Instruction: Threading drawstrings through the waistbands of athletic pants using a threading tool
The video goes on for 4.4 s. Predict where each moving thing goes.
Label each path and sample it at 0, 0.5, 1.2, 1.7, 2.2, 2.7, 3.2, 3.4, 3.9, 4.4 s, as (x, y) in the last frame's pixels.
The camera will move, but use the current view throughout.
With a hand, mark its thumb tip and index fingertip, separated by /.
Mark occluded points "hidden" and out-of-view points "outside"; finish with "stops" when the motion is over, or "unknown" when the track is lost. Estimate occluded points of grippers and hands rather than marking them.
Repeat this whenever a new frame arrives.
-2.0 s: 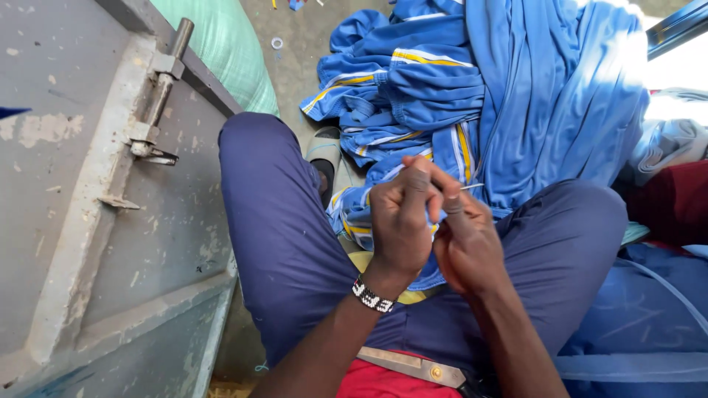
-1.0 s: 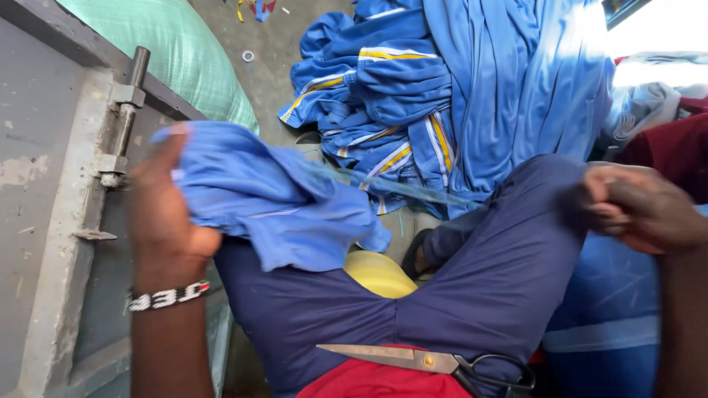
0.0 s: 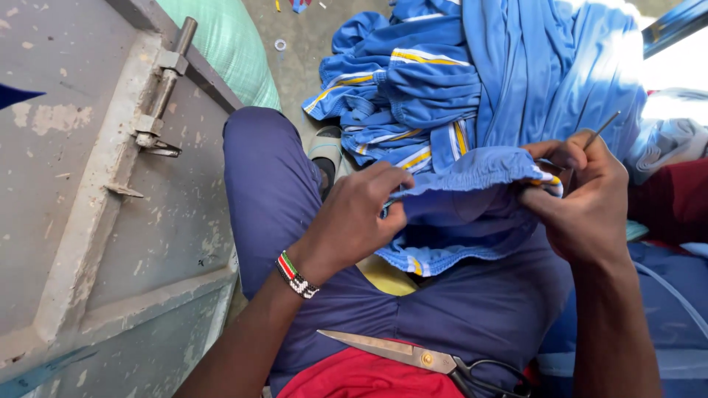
blue athletic pants with yellow and white stripes: (465, 205) (459, 195) (382, 147) (430, 166) (538, 231) (517, 220) stops
large black-handled scissors: (426, 358) (426, 358) (426, 358) (426, 358) (426, 358) (438, 360) (429, 358) (481, 351) (421, 273) (435, 357)
thin metal threading tool: (597, 133) (609, 128) (698, 180) outside hidden hidden hidden (535, 355) (477, 275) hidden
light blue drawstring: (375, 148) (344, 139) (289, 127) (376, 181) (502, 260) (547, 205) (484, 217) (485, 219) (519, 204) (558, 200)
left hand: (390, 204)/(411, 183) (332, 135)/(342, 136) (258, 48)/(222, 95) (219, 96)/(198, 102) (441, 148)/(407, 148) (492, 219)/(476, 235) (363, 231)/(364, 243) (364, 231)/(364, 246) (385, 248)/(389, 263) (464, 245)/(464, 254)
right hand: (529, 196)/(575, 173) (526, 192)/(574, 169) (528, 178)/(544, 165) (666, 234)/outside (686, 305)/(684, 322) outside outside/(511, 391) outside/(539, 388) (427, 349)/(471, 304) outside/(498, 385)

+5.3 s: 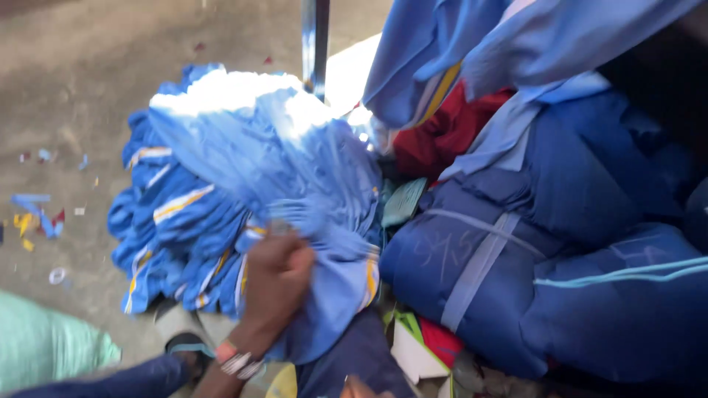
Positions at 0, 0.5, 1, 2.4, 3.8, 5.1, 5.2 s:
thin metal threading tool: hidden hidden (420, 297) (218, 384) (185, 348) (218, 346) (215, 349)
long light blue drawstring cord: hidden hidden (367, 329) outside (190, 354) (215, 362) (213, 363)
right hand: (395, 344)/(394, 331) (652, 265)/(668, 257) (389, 326)/(373, 321) (226, 381)/(217, 369) (192, 342)/(200, 339) (217, 350)/(220, 335) (216, 352)/(223, 348)

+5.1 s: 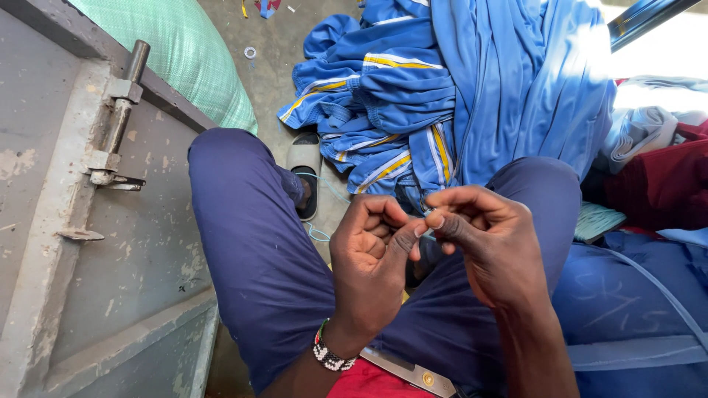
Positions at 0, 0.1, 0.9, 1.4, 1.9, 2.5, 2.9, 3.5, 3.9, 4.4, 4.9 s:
blue athletic pants with yellow and white stripes: (509, 88) (509, 88) (509, 88) (509, 88) (509, 88) (509, 88) (509, 88) (463, 97) (478, 97) (366, 167) (412, 255)
thin metal threading tool: (426, 213) (426, 215) (426, 219) (412, 228) (530, 161) (477, 154) (524, 101) (533, 123) (452, 163) (351, 213) (696, 166)
long light blue drawstring cord: (426, 227) (425, 226) (429, 224) (410, 224) (459, 198) (448, 210) (437, 153) (446, 189) (431, 190) hidden hidden
left hand: (422, 221)/(404, 223) (421, 222)/(399, 222) (427, 225)/(428, 212) (400, 210)/(405, 227) (414, 220)/(425, 203) (469, 135)/(479, 117) (490, 89)/(444, 83) (421, 78)/(401, 102) (478, 100)/(452, 56) (219, 209)/(186, 206) (214, 275)/(233, 244)
right hand: (430, 217)/(429, 205) (430, 219)/(430, 219) (435, 229)/(437, 221) (415, 235)/(426, 234) (501, 194)/(541, 173) (488, 136)/(473, 167) (550, 121)/(522, 145) (533, 143)/(526, 166) (533, 155)/(548, 170) (351, 249)/(372, 236) (598, 177)/(637, 216)

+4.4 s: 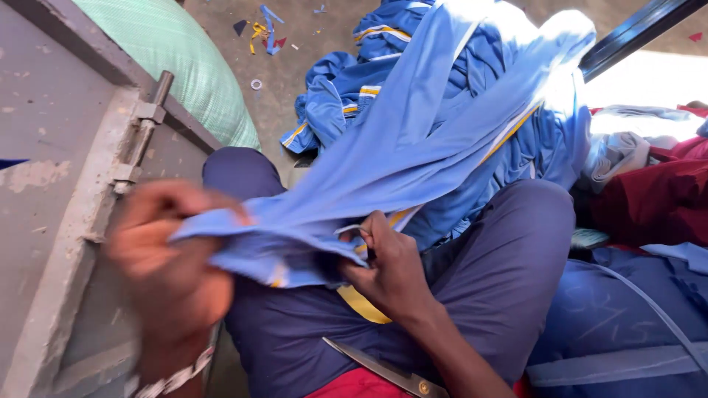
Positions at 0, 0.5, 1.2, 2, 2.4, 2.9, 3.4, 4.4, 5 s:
blue athletic pants with yellow and white stripes: (365, 188) (407, 269) (373, 254) (376, 263) (377, 262) (389, 241) (402, 234) (403, 240) (401, 211)
thin metal threading tool: (352, 230) (633, 180) (524, 210) (444, 231) (415, 237) (408, 219) hidden hidden hidden
left hand: (239, 219)/(212, 216) (233, 276)/(251, 248) (356, 258)/(389, 221) (375, 278)/(418, 233) (393, 279)/(420, 211) (375, 227)/(373, 227) (381, 221)/(378, 215) (404, 220)/(402, 230) (368, 171)/(364, 175)
right hand: (351, 263)/(371, 251) (559, 191)/(595, 224) (469, 184)/(497, 210) (424, 234)/(461, 253) (408, 235)/(428, 239) (408, 216)/(411, 212) (437, 192)/(441, 202) (431, 191)/(416, 192) (465, 198)/(478, 157)

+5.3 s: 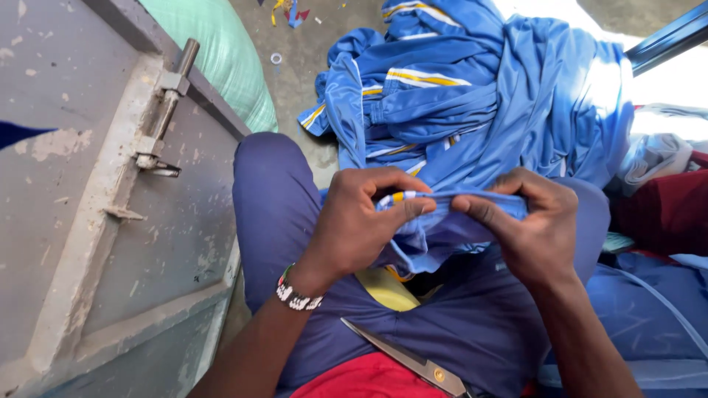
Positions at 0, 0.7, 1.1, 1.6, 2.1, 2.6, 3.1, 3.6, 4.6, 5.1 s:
blue athletic pants with yellow and white stripes: (442, 221) (432, 234) (432, 245) (431, 252) (432, 240) (474, 203) (497, 209) (511, 192) (495, 261) (472, 255)
left hand: (436, 205)/(431, 201) (424, 215)/(426, 209) (411, 234)/(413, 207) (432, 233)/(433, 239) (427, 213)/(384, 243) (494, 187)/(473, 209) (508, 165)/(524, 152) (408, 177)/(437, 159) (503, 241)/(488, 245) (455, 247)/(449, 242)
right hand: (457, 202)/(483, 207) (457, 208)/(456, 189) (427, 223)/(438, 206) (457, 201)/(469, 220) (481, 213)/(483, 245) (483, 205)/(504, 172) (515, 153)/(525, 113) (681, 127)/(673, 131) (538, 211)/(542, 209) (480, 213)/(508, 222)

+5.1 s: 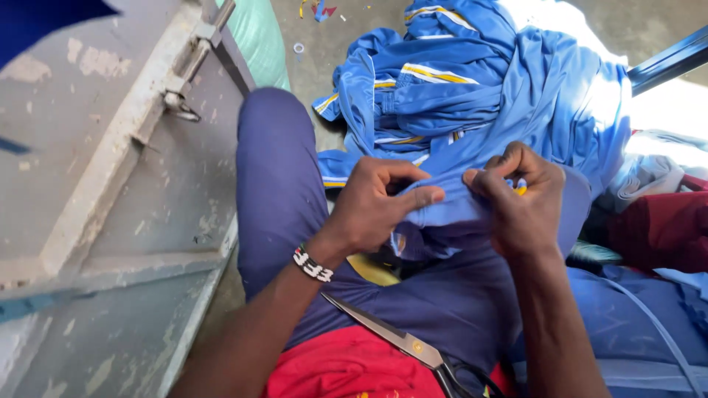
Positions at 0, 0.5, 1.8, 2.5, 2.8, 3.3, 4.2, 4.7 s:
blue athletic pants with yellow and white stripes: (454, 205) (422, 177) (443, 158) (431, 188) (419, 202) (431, 201) (432, 179) (432, 178)
left hand: (438, 192)/(433, 189) (428, 140)/(369, 166) (442, 109)/(425, 126) (413, 154)/(424, 148) (423, 164)/(425, 156) (430, 180)/(432, 188) (395, 138)/(342, 159) (413, 125)/(377, 156)
right hand: (465, 169)/(490, 179) (468, 154)/(458, 171) (452, 136)/(508, 143) (481, 151)/(483, 158) (424, 170)/(428, 155) (466, 164)/(482, 174) (529, 158)/(525, 165) (475, 155)/(487, 147)

